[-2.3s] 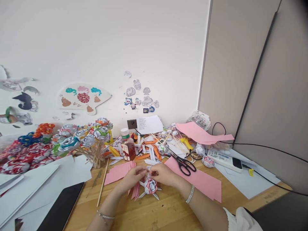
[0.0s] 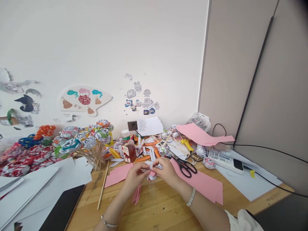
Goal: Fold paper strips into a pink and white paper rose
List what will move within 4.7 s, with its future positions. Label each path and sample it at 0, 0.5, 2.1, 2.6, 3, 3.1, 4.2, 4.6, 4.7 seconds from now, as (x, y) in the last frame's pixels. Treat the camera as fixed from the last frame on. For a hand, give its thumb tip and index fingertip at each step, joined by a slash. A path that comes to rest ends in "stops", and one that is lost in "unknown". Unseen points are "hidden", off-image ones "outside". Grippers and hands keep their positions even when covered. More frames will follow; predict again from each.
pink and white paper rose: (152, 173) (150, 185) (151, 190) (150, 190) (150, 189) (150, 189) (150, 184) (151, 179) (151, 180)
left hand: (151, 171)/(151, 169) (152, 175)/(148, 176) (150, 176)/(147, 181) (151, 178)/(148, 182) (151, 178)/(148, 181) (151, 178)/(148, 180) (149, 174)/(147, 178) (150, 171)/(148, 174) (151, 171)/(150, 174)
right hand: (152, 169)/(153, 167) (148, 176)/(152, 173) (151, 181)/(150, 180) (148, 183)/(146, 184) (150, 182)/(147, 185) (151, 181)/(147, 185) (149, 175)/(147, 175) (151, 172)/(150, 170) (151, 172)/(151, 170)

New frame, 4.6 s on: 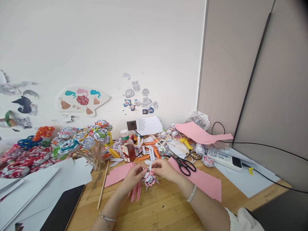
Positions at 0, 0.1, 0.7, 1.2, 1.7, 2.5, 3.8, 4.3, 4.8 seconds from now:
pink and white paper rose: (150, 178) (150, 179) (151, 175) (150, 172) (149, 171) (150, 170) (150, 176) (151, 184) (152, 190)
left hand: (149, 170)/(147, 173) (150, 170)/(149, 173) (150, 169)/(151, 168) (148, 169)/(149, 172) (147, 170)/(149, 172) (146, 169)/(148, 169) (149, 170)/(147, 170) (152, 173)/(148, 176) (154, 180)/(149, 180)
right hand: (150, 171)/(150, 169) (150, 171)/(150, 169) (152, 168)/(150, 167) (150, 168)/(150, 170) (150, 169)/(150, 172) (151, 168)/(150, 172) (150, 170)/(150, 170) (148, 176)/(152, 173) (148, 183)/(151, 177)

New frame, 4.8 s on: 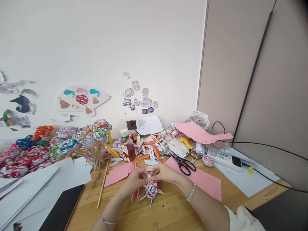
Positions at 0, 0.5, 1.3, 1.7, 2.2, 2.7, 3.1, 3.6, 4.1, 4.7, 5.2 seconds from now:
pink and white paper rose: (152, 189) (151, 187) (150, 187) (149, 187) (150, 184) (149, 184) (149, 182) (150, 182) (151, 174) (151, 170) (150, 170)
left hand: (154, 180)/(149, 180) (151, 177)/(147, 179) (150, 178)/(149, 180) (150, 173)/(150, 176) (150, 173)/(148, 176) (148, 173)/(147, 176) (149, 171)/(147, 175) (149, 170)/(147, 174) (148, 166)/(147, 166) stops
right hand: (148, 182)/(151, 177) (150, 178)/(148, 172) (152, 179)/(151, 177) (151, 178)/(150, 179) (150, 176)/(148, 177) (148, 176)/(147, 180) (149, 172)/(146, 172) (147, 173)/(149, 179) (150, 166)/(152, 163) (150, 166)/(151, 166) (149, 167)/(151, 170)

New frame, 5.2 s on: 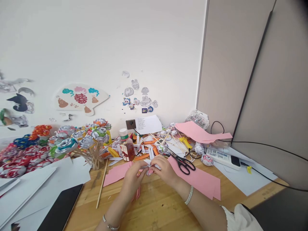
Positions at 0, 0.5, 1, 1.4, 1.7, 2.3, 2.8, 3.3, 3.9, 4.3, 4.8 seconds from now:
pink and white paper rose: (150, 169) (150, 170) (150, 188) (150, 187) (151, 186) (149, 185) (149, 181) (149, 173) (152, 171) (151, 172) (146, 168)
left hand: (147, 168)/(148, 166) (147, 168)/(148, 168) (151, 178)/(148, 179) (151, 177)/(146, 180) (150, 173)/(149, 175) (151, 172)/(146, 177) (149, 170)/(146, 174) (145, 164)/(143, 169) (146, 167)/(146, 168) (147, 168)/(147, 168) (143, 162)/(142, 161)
right hand: (149, 166)/(150, 169) (148, 168)/(150, 171) (146, 181)/(151, 175) (149, 180)/(150, 177) (151, 177)/(150, 178) (148, 178)/(147, 182) (150, 174)/(145, 177) (155, 161)/(151, 159) (151, 164)/(150, 160) (150, 167)/(149, 162) (151, 161)/(149, 161)

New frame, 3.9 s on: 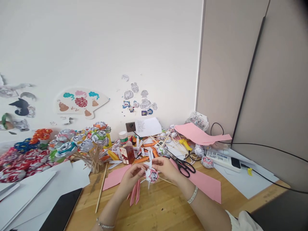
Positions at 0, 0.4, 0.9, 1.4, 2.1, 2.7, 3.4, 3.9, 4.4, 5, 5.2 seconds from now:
pink and white paper rose: (152, 175) (151, 175) (146, 171) (146, 169) (137, 164) (141, 168) (144, 171) stops
thin wooden stick: (165, 180) (165, 180) (165, 180) (165, 180) (162, 178) (166, 168) (168, 170) (167, 168) (165, 167) (166, 171) (168, 171)
left hand: (146, 170)/(145, 172) (147, 171)/(146, 171) (143, 164)/(142, 164) (150, 174)/(147, 160) (142, 166)/(137, 158) (145, 169)/(139, 162) (148, 173)/(145, 163) (148, 174)/(145, 164) stops
right hand: (151, 167)/(150, 163) (150, 170)/(148, 165) (151, 164)/(149, 163) (152, 161)/(151, 165) (161, 178)/(158, 177) (155, 163)/(151, 162) (150, 166)/(152, 171) (150, 166)/(151, 170) (152, 165)/(150, 167) (152, 166)/(147, 167) (151, 168)/(147, 167)

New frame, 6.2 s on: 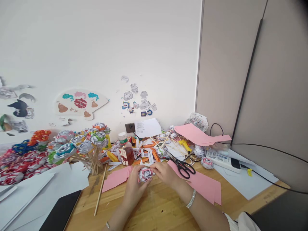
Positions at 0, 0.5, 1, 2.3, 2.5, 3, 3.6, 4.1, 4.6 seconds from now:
left hand: (149, 176)/(145, 167) (149, 177)/(145, 167) (149, 178)/(144, 167) (148, 177)/(145, 167) (148, 177)/(145, 167) (150, 180)/(148, 169) (149, 174)/(144, 163) (151, 185)/(149, 166) (147, 173)/(141, 162)
right hand: (151, 169)/(149, 171) (151, 168)/(149, 171) (150, 170)/(149, 173) (150, 168)/(148, 170) (150, 167)/(150, 169) (150, 170)/(152, 171) (153, 164)/(151, 164) (152, 164)/(153, 167) (153, 164)/(147, 160)

